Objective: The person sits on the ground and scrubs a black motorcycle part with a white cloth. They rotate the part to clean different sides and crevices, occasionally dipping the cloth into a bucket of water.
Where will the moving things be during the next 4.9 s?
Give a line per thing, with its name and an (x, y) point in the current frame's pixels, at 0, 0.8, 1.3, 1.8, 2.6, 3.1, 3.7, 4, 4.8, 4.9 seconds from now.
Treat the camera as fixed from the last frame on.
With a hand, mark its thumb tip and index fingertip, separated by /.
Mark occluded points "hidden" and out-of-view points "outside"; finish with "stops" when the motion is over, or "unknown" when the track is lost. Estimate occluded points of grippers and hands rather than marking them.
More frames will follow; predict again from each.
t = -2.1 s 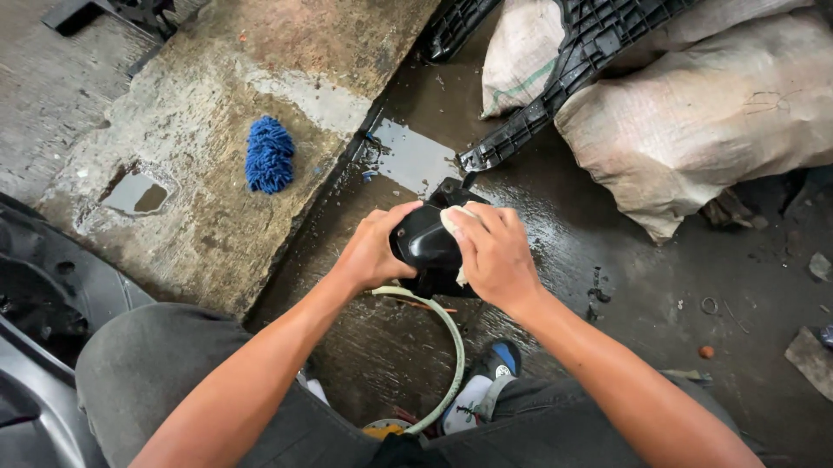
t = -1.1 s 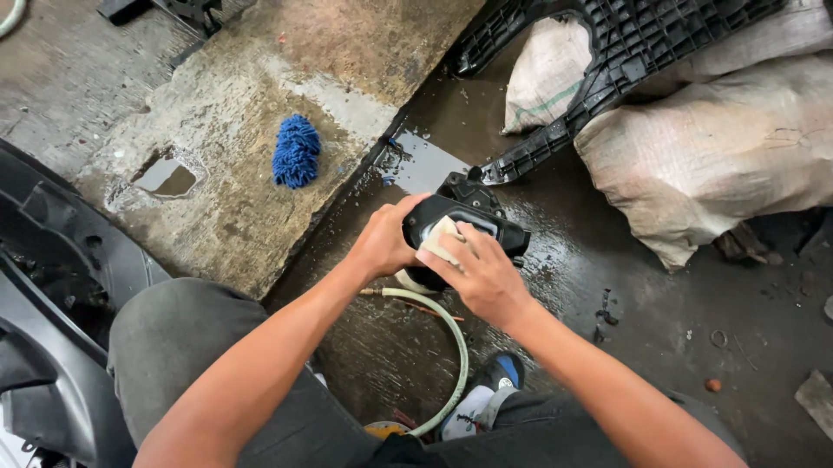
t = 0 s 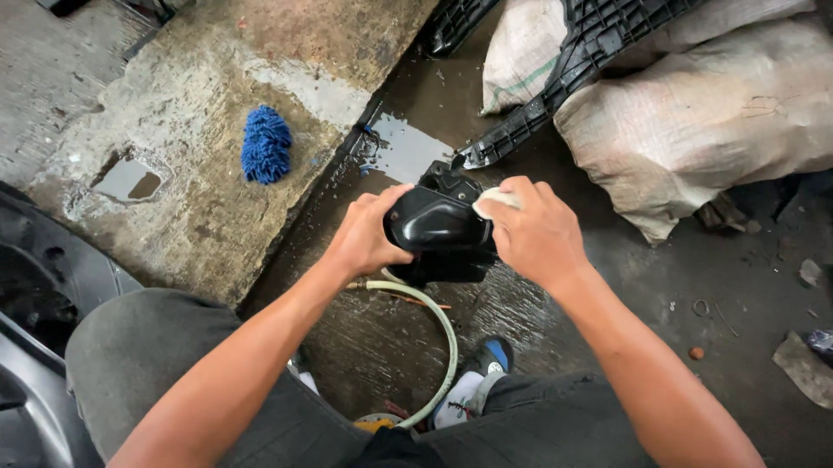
white cloth: (495, 202) (536, 223) (496, 215) (472, 198) (471, 184) (509, 217) (480, 194) (502, 218) (501, 202) (497, 205)
left hand: (418, 256)/(419, 180) (430, 256)/(419, 185) (429, 253)/(414, 180) (412, 265)/(417, 192) (401, 269)/(417, 195) (405, 258)/(409, 184) (405, 256)/(407, 181) (403, 257)/(407, 183) (427, 241)/(398, 181) (430, 240)/(398, 182)
right hand: (500, 218)/(486, 210) (534, 212)/(528, 202) (492, 224)/(482, 201) (470, 219)/(454, 207) (492, 199)/(464, 202) (522, 231)/(500, 229) (487, 216)/(471, 208) (512, 215)/(506, 225) (489, 232)/(515, 194) (489, 234)/(513, 200)

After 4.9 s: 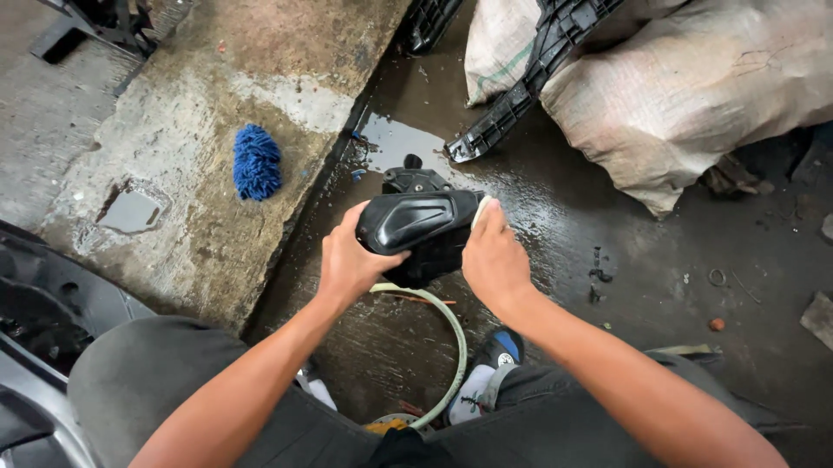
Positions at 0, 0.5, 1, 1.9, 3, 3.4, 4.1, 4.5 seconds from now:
black plastic motorcycle air box: (418, 226) (418, 225) (417, 227) (399, 229) (411, 230) (410, 234) (420, 233) (418, 238)
white cloth: (480, 208) (423, 305) (498, 223) (435, 215) (431, 239) (472, 236) (501, 227) (446, 268)
left hand: (415, 251)/(378, 197) (410, 249)/(372, 197) (408, 245)/(369, 199) (368, 216)/(349, 223) (379, 226)/(350, 232) (376, 224)/(347, 230) (377, 227)/(348, 232) (378, 227)/(351, 242)
right hand: (476, 238)/(495, 201) (427, 287)/(422, 249) (501, 240)/(496, 218) (450, 232)/(422, 209) (440, 265)/(420, 245) (475, 250)/(459, 222) (504, 227)/(492, 212) (446, 281)/(432, 267)

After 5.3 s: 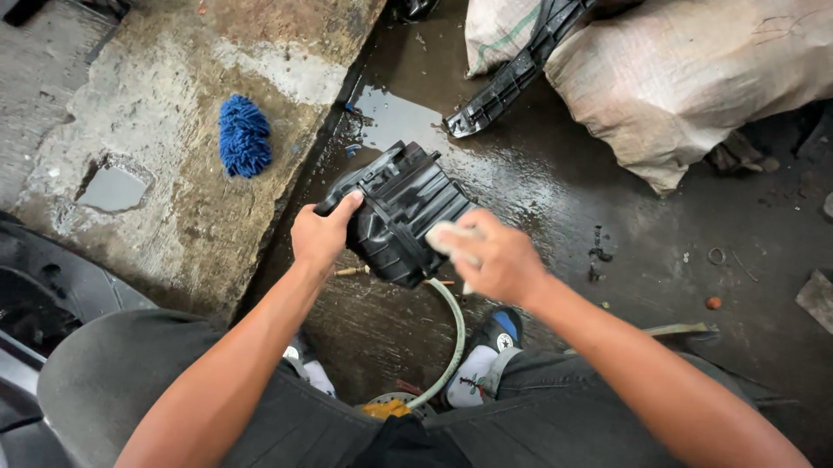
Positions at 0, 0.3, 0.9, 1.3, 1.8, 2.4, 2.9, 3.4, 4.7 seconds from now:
white cloth: (450, 244) (479, 217) (473, 242) (518, 218) (494, 249) (496, 218) (488, 215) (486, 184) (423, 194)
left hand: (361, 199)/(337, 215) (362, 199)/(338, 215) (365, 201)/(339, 215) (364, 206)/(339, 217) (363, 204)/(336, 205) (373, 270)/(350, 195) (389, 258)/(356, 164) (386, 238)/(361, 179) (390, 258)/(381, 206)
right hand: (455, 256)/(436, 241) (481, 220)/(468, 201) (479, 250)/(467, 235) (519, 207)/(519, 186) (496, 232)/(492, 222) (494, 201)/(488, 182) (488, 192)/(481, 177) (489, 184)/(478, 159) (426, 200)/(422, 190)

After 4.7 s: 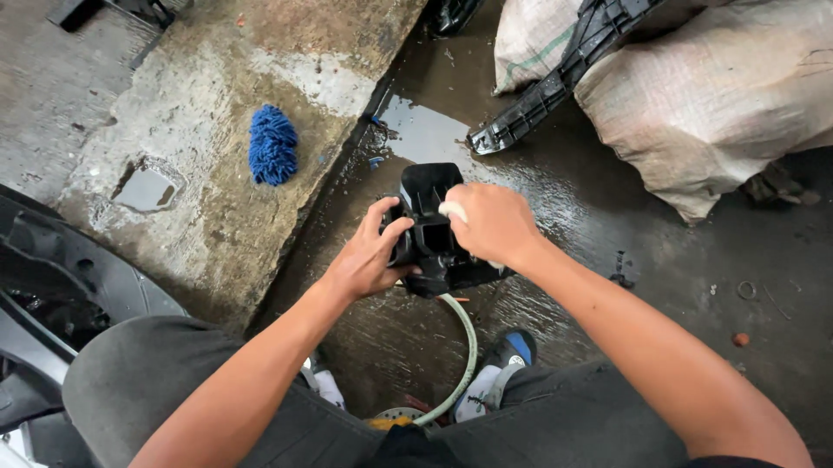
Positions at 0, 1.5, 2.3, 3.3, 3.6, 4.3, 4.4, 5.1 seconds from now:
black plastic motorcycle air box: (436, 234) (453, 227) stops
white cloth: (453, 212) (467, 267) (488, 242) (498, 233) (492, 259) (498, 276) (484, 251) (509, 230)
left hand: (415, 273)/(410, 221) (422, 263)/(412, 211) (420, 257)/(410, 204) (421, 265)/(412, 218) (417, 264)/(408, 220) (419, 267)/(411, 222) (416, 266)/(406, 220) (419, 266)/(403, 221)
right hand: (455, 218)/(452, 207) (471, 279)/(456, 261) (486, 257)/(478, 232) (509, 246)/(512, 244) (483, 249)/(497, 250) (494, 270)/(479, 257) (488, 268)/(477, 249) (512, 238)/(497, 209)

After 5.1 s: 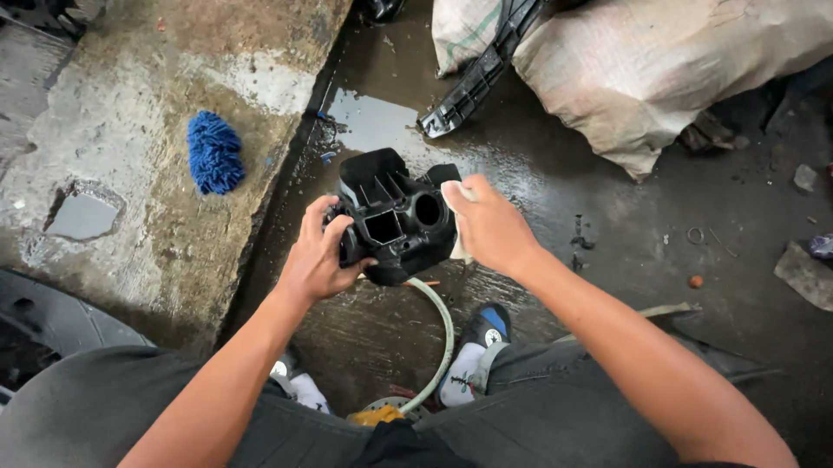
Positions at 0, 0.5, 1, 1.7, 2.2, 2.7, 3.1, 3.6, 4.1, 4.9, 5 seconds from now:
white cloth: (457, 212) (500, 246) (494, 275) (470, 226) (451, 193) (444, 233) (411, 231) (471, 257) (393, 244) (419, 218) (408, 220)
left hand: (373, 261)/(349, 217) (374, 261)/(352, 220) (375, 258)/(353, 216) (377, 264)/(355, 218) (375, 264)/(357, 219) (374, 269)/(358, 225) (373, 268)/(358, 226) (365, 258)/(368, 255) (357, 252)/(376, 255) (363, 249)/(377, 249) (366, 249)/(378, 249)
right hand: (461, 219)/(442, 193) (498, 242)/(477, 224) (487, 262)/(475, 249) (470, 189)/(482, 199) (465, 210)/(451, 179) (453, 258)/(454, 220) (427, 253)/(404, 225) (478, 248)/(440, 222) (379, 275)/(378, 240) (439, 234)/(408, 209) (417, 241)/(393, 222)

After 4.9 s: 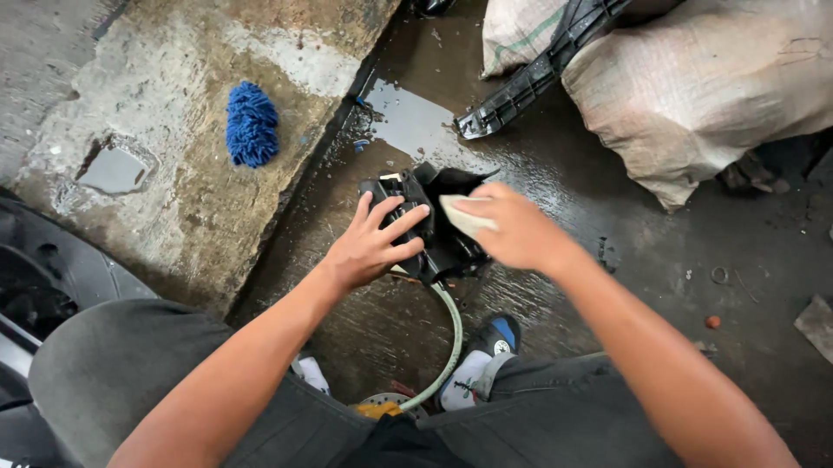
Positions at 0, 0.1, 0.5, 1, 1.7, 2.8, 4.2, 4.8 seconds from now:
black plastic motorcycle air box: (435, 225) (437, 224) (441, 223) (437, 224) (438, 220) (447, 224) (455, 225) (455, 226)
white cloth: (465, 214) (452, 215) (499, 242) (478, 217) (489, 207) (497, 195) (519, 192) (489, 172)
left hand: (405, 238)/(419, 240) (408, 239)/(420, 240) (408, 242)/(417, 238) (410, 239)/(422, 235) (411, 243)/(426, 231) stops
right hand: (484, 234)/(454, 205) (459, 237)/(436, 216) (519, 247)/(487, 236) (485, 232)/(462, 213) (503, 232)/(475, 210) (518, 215)/(501, 209) (535, 202)/(519, 189) (484, 190)/(481, 164)

